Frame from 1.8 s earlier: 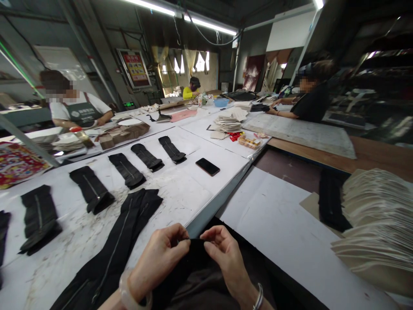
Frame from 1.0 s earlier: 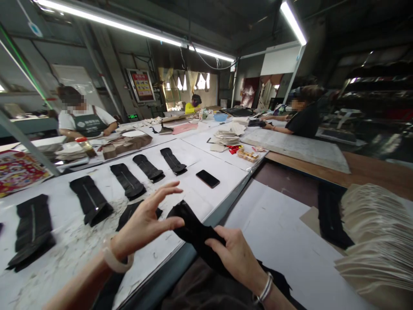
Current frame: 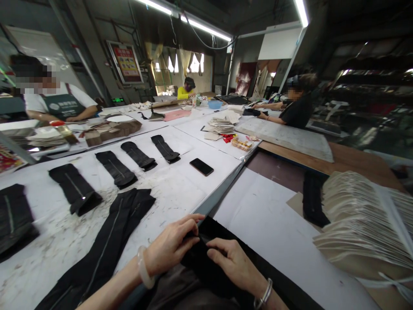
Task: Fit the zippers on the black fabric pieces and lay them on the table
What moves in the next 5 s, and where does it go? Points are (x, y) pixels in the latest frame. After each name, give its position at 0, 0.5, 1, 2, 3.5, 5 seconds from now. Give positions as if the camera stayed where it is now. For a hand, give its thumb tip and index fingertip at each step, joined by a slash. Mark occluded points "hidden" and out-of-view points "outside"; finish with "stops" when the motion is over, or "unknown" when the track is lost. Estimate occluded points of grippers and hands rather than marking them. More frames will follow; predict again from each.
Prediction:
black zippered fabric piece: (205, 261) (201, 260) (198, 259) (194, 265) (187, 264) (205, 260)
left hand: (196, 237)/(197, 241) (191, 237)/(200, 237) (190, 242)/(188, 242) (197, 245)/(190, 247) (183, 247)/(182, 252) (211, 272)/(212, 267)
right hand: (208, 250)/(202, 254) (198, 240)/(200, 256) (202, 243)/(200, 254) (208, 251)/(196, 240) (184, 241)/(189, 253) (208, 264)/(213, 265)

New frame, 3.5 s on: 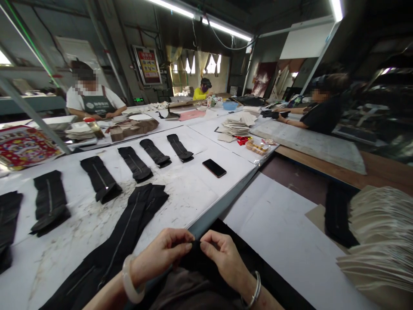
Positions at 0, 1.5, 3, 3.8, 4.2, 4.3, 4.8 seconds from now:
black zippered fabric piece: (200, 265) (216, 263) (241, 263) (238, 259) (243, 259) (242, 257) (236, 252)
left hand: (197, 247)/(195, 251) (221, 276)/(222, 271) (231, 261)/(229, 259) (241, 246)/(237, 238) (246, 243)/(237, 229) (244, 240)/(234, 225) (237, 237)/(230, 219)
right hand: (198, 242)/(201, 253) (219, 268)/(224, 270) (249, 247)/(255, 254) (247, 238)/(248, 244) (244, 239)/(244, 242) (244, 239)/(244, 237) (248, 239)/(244, 241)

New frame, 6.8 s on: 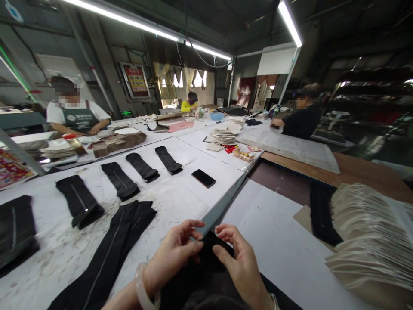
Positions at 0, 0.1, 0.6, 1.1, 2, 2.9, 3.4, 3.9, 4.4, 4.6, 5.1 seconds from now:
black zippered fabric piece: (203, 263) (202, 261) (197, 265) (193, 270) (188, 265) (203, 248) (213, 265) (202, 273) (198, 271) (196, 272) (191, 281)
left hand: (205, 243)/(206, 227) (204, 241)/(205, 226) (202, 240)/(203, 225) (204, 244)/(210, 226) (200, 242)/(213, 225) (183, 228)/(182, 219) (193, 241)/(195, 244) (192, 245)/(198, 243) (187, 250)/(190, 240) (189, 249)/(187, 253) (193, 257)/(194, 252)
right hand: (215, 245)/(217, 240) (215, 245)/(217, 247) (214, 241)/(216, 251) (211, 241)/(215, 248) (210, 238)/(210, 242) (211, 253)/(214, 266) (226, 282)/(231, 296) (203, 255)/(203, 269) (199, 253)/(199, 268) (203, 251)/(201, 253) (208, 260)/(195, 251)

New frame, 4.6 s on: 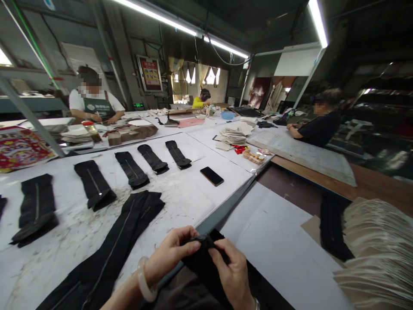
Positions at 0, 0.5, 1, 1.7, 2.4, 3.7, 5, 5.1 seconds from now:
black zippered fabric piece: (206, 267) (201, 282) (202, 279) (210, 284) (284, 281) hidden hidden hidden
left hand: (202, 244)/(198, 247) (206, 252)/(205, 247) (209, 253)/(202, 248) (210, 254)/(201, 253) unknown
right hand: (213, 248)/(211, 249) (221, 257)/(207, 246) (217, 246)/(210, 250) (208, 251)/(211, 246) (195, 249)/(201, 259) unknown

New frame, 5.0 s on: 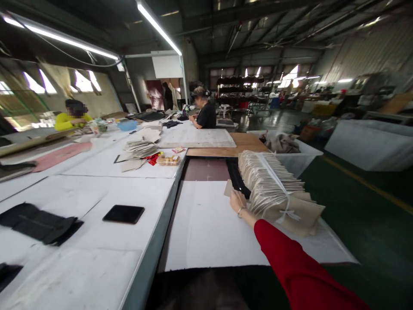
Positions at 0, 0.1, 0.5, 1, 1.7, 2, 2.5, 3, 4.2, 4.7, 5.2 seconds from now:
black zippered fabric piece: (237, 177) (235, 176) (234, 176) (203, 219) (160, 309) outside outside outside outside outside outside
right hand: (226, 197)/(228, 193) (230, 195)/(232, 191) (230, 188)/(232, 185) (198, 222)/(198, 226) (187, 259)/(190, 261) outside/(150, 303) outside/(143, 292) outside outside outside outside

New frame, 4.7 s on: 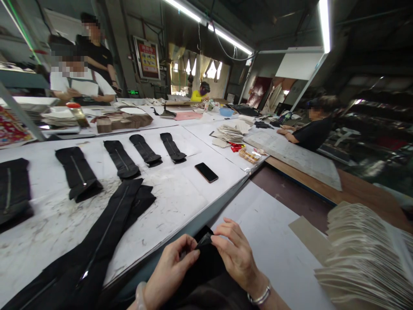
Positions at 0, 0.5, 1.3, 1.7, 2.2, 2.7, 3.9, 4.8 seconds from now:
black zippered fabric piece: (205, 261) (210, 266) (212, 265) (204, 259) (199, 260) (198, 263) (208, 213) (219, 263)
left hand: (199, 249)/(195, 254) (211, 249)/(202, 251) (209, 248)/(206, 253) (204, 244)/(199, 248) (202, 247)/(191, 251) (200, 246)/(187, 254) (192, 174)/(187, 162) (208, 236)/(209, 240)
right hand: (220, 241)/(208, 243) (216, 242)/(215, 248) (212, 245)/(215, 246) (211, 238)/(213, 244) (207, 241)/(210, 249) (208, 243)/(210, 251) (210, 225)/(213, 234) (219, 272)/(219, 277)

